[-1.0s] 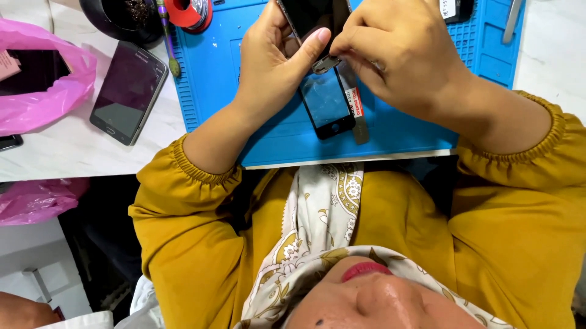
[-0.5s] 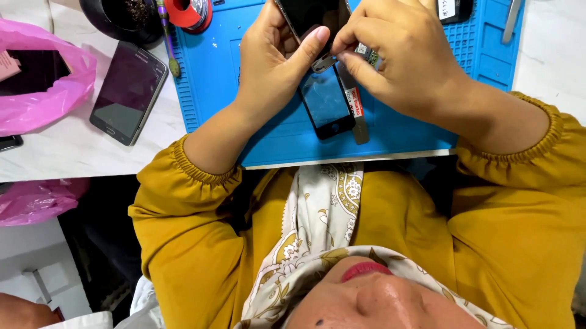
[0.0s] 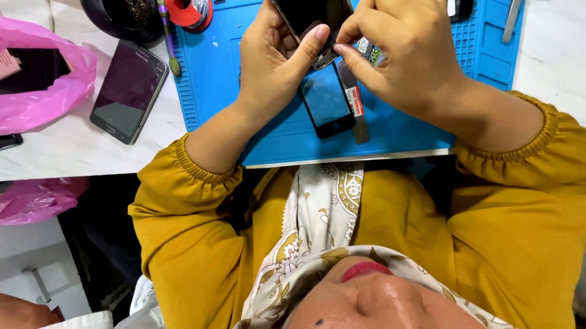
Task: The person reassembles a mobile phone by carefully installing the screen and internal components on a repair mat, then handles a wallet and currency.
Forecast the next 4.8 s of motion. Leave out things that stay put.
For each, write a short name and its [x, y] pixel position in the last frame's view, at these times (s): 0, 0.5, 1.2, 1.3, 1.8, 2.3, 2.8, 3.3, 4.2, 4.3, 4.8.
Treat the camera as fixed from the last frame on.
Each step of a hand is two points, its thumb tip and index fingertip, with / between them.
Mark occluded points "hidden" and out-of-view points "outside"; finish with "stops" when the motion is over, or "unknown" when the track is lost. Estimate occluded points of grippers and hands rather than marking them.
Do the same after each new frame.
left hand: [323, 32]/[312, 12] [320, 28]/[303, 4] [326, 35]/[307, 24] [326, 35]/[308, 21] [326, 33]/[305, 21] [323, 34]/[303, 20] [319, 36]/[300, 28] [319, 28]/[297, 22] [316, 24]/[298, 12] [317, 25]/[297, 18] [321, 28]/[298, 20]
right hand: [337, 42]/[349, 42] [339, 40]/[360, 20] [338, 46]/[334, 34] [339, 46]/[335, 34] [337, 48]/[327, 17] [339, 48]/[342, 8] [338, 53]/[340, 22] [339, 44]/[349, 14] [334, 37]/[358, 12] [333, 38]/[363, 10] [334, 38]/[348, 23]

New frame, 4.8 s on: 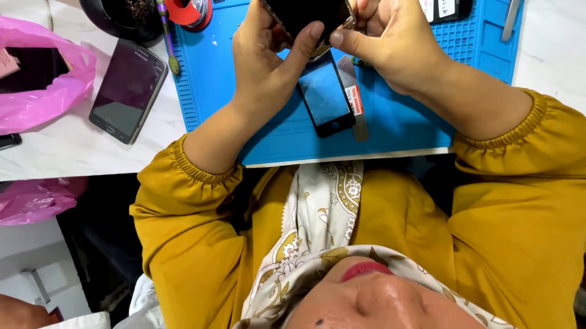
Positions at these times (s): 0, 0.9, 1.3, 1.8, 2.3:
left hand: [317, 27]/[294, 20] [323, 38]/[301, 8] [327, 44]/[305, 13] [324, 43]/[304, 9] [324, 41]/[304, 7]
right hand: [330, 37]/[344, 22] [334, 30]/[341, 13] [337, 40]/[342, 21] [334, 41]/[358, 24] [343, 31]/[356, 21]

